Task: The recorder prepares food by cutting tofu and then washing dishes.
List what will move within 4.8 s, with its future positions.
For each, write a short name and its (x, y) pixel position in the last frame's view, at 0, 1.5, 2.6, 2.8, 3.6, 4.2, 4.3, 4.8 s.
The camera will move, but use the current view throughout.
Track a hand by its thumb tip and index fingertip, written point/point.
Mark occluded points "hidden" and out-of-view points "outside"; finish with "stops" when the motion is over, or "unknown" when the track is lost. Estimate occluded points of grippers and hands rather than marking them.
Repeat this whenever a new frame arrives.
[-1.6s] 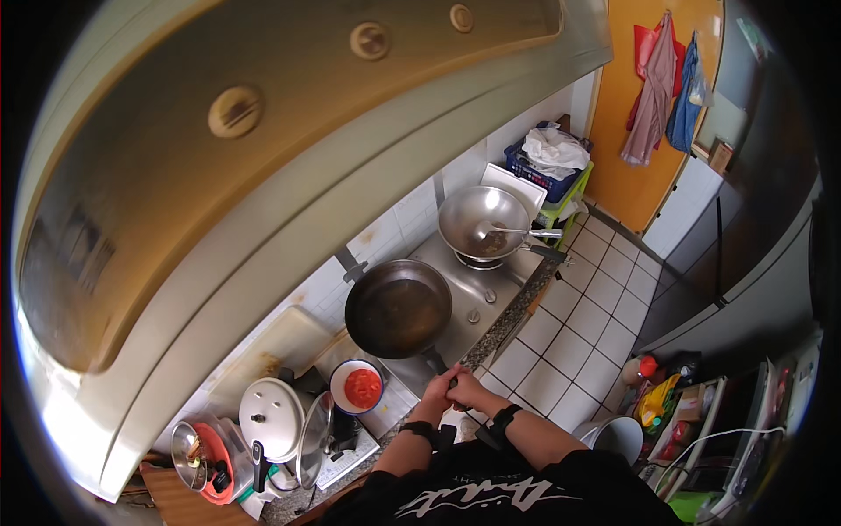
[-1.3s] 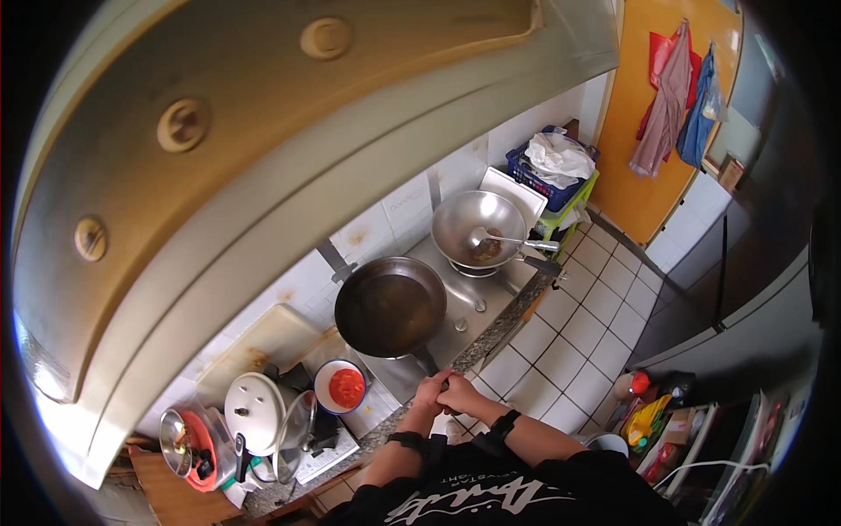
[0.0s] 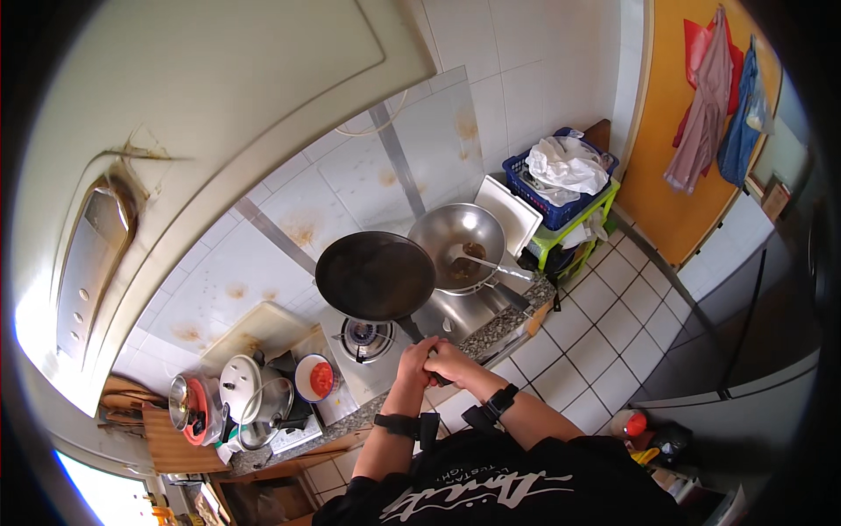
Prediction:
black wok: (374, 276) (384, 262) (393, 246) (399, 237) (353, 287) (346, 315) (347, 313) (343, 306)
left hand: (430, 336)/(440, 342) (431, 332)/(434, 343) (431, 328)/(434, 336) (434, 325)/(432, 332) (425, 356)/(431, 356) (405, 374)/(412, 377) (400, 376)/(408, 377) (383, 397)/(391, 398)
right hand: (421, 365)/(416, 358) (416, 357)/(415, 359) (419, 343)/(419, 344) (427, 337)/(429, 346) (418, 371)/(417, 369) (398, 392)/(400, 386) (398, 392)/(401, 390) (443, 323)/(448, 313)

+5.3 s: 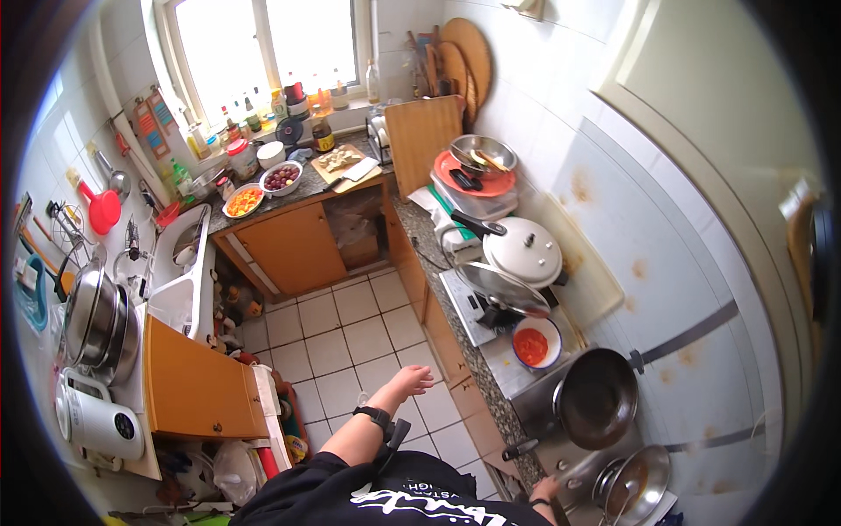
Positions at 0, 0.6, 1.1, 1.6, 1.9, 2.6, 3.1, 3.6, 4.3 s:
small wooden cutting board: (346, 167) (346, 167) (346, 167) (354, 163) (353, 157) (357, 153) (386, 189) (403, 427) outside
cleaver with black handle: (356, 171) (356, 171) (356, 171) (356, 171) (356, 171) (356, 171) (416, 240) (412, 484) outside
left hand: (425, 368)/(427, 372) (330, 281)/(336, 284) (297, 276)/(302, 280) (310, 257)/(316, 263) (324, 232)/(329, 239) (338, 211)/(353, 211) (378, 249)/(398, 244) (398, 418)/(424, 419) (490, 503)/(502, 503)
right hand: (549, 467)/(535, 473) (446, 340)/(444, 344) (378, 227)/(379, 230) (367, 227)/(368, 224) (365, 228)/(369, 223) (372, 240)/(380, 232) (379, 279)/(397, 289) (359, 472)/(375, 486) outside

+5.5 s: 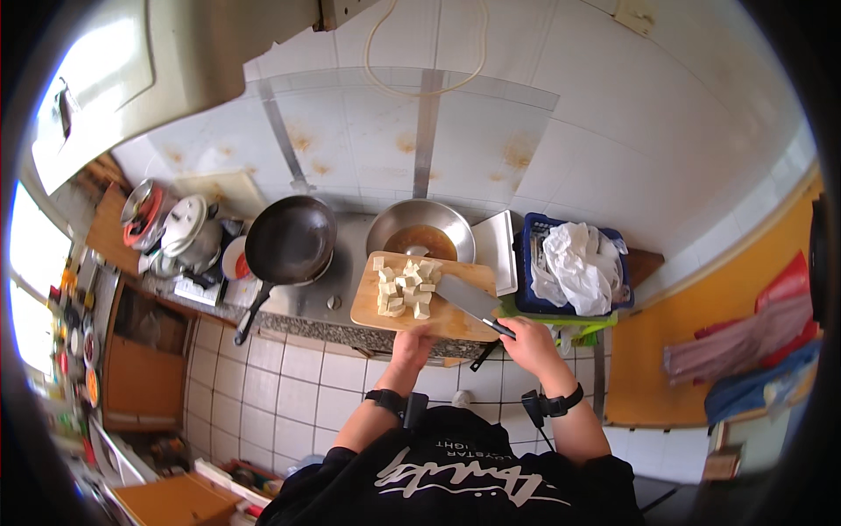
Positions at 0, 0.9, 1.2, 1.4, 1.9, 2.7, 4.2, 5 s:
small wooden cutting board: (426, 296) (425, 288) (425, 284) (426, 283) (431, 280) (436, 264) (441, 265) (448, 257)
cleaver with black handle: (470, 301) (476, 259) (497, 265) (484, 267) (461, 249) (528, 247) (455, 227) (518, 238)
pile of tofu cubes: (406, 288) (403, 279) (402, 277) (406, 273) (407, 266) (411, 259) (408, 252) (414, 247)
left hand: (424, 323)/(423, 311) (427, 308)/(420, 298) (425, 303)/(421, 291) (427, 301)/(423, 290) (432, 297)/(426, 286) (438, 281)/(431, 272) (442, 280)/(435, 267) (452, 267)/(445, 255)
right hand: (502, 335)/(499, 322) (496, 277)/(491, 271) (526, 282)/(519, 274) (513, 283)/(505, 272) (486, 265)/(482, 255) (562, 264)/(552, 252) (485, 237)/(482, 234) (555, 249)/(546, 238)

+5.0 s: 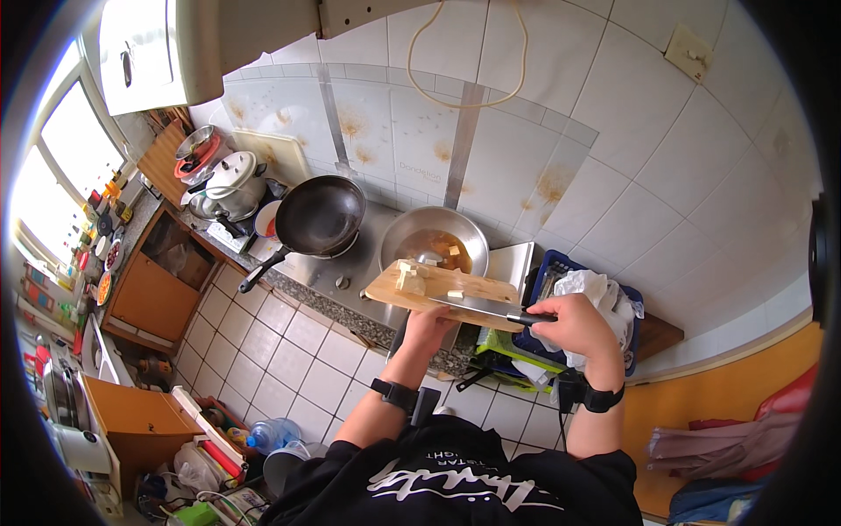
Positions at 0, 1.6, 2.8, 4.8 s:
small wooden cutting board: (443, 295) (444, 303) (327, 343) (134, 324)
cleaver with black handle: (484, 308) (449, 281) (451, 264) (145, 272)
pile of tofu cubes: (413, 276) (431, 264) (424, 266) hidden
left hand: (442, 306)/(441, 291) (442, 308)/(441, 294) (311, 364)/(311, 350) (163, 349)/(164, 342)
right hand: (532, 325)/(529, 310) (481, 295)/(482, 287) (480, 284)/(476, 282) (178, 271)/(175, 265)

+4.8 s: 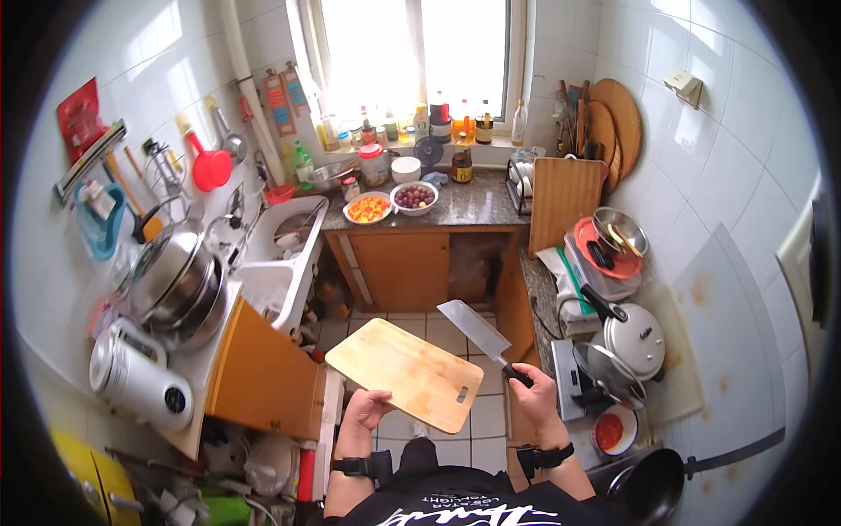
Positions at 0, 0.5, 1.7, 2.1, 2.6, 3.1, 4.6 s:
small wooden cutting board: (403, 375) (456, 249) (488, 209) (486, 202) stops
cleaver with black handle: (480, 334) (508, 246) (492, 204) stops
clear plastic bag with scraps: hidden hidden hidden (242, 250) (242, 250) (242, 250) (211, 288)
left hand: (386, 391)/(390, 375) (445, 276)/(447, 270) (466, 246)/(468, 245) (457, 258)/(441, 241) (451, 259)/(439, 247) (450, 261)/(445, 253) (234, 342)/(232, 345)
right hand: (511, 381)/(513, 368) (528, 301)/(533, 292) (499, 258)/(504, 248) (504, 266)/(509, 253) (503, 259)/(505, 246) (505, 257)/(505, 245) (374, 245)/(372, 245)

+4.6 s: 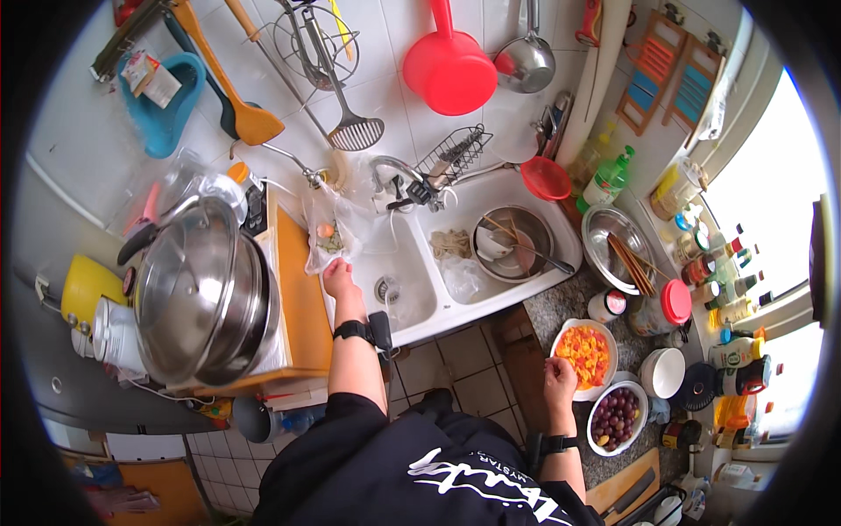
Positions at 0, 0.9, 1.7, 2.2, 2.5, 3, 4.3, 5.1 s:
white bowl of grapes: (616, 418) (616, 418) (612, 433) (627, 437) (626, 438) (642, 449) stops
white bowl of tomato and egg: (583, 358) (583, 358) (579, 356) (591, 374) (601, 389) (605, 401) stops
small jar with red lid: (607, 305) (607, 305) (607, 305) (607, 305) (607, 305) (607, 305) (705, 328) (715, 314)
left hand: (339, 259)/(335, 260) (307, 228)/(307, 228) (519, 296)/(517, 298) (528, 318)/(525, 320) (537, 345)/(531, 350) (553, 381)/(542, 388) (518, 303)/(517, 312) (470, 298)/(472, 301)
right hand: (547, 367)/(546, 364) (530, 408)/(531, 405) (575, 457)/(583, 448) (599, 465)/(606, 459) (608, 469)/(611, 465) (627, 420)/(638, 412) (690, 323)/(722, 329) (707, 316)/(719, 309)

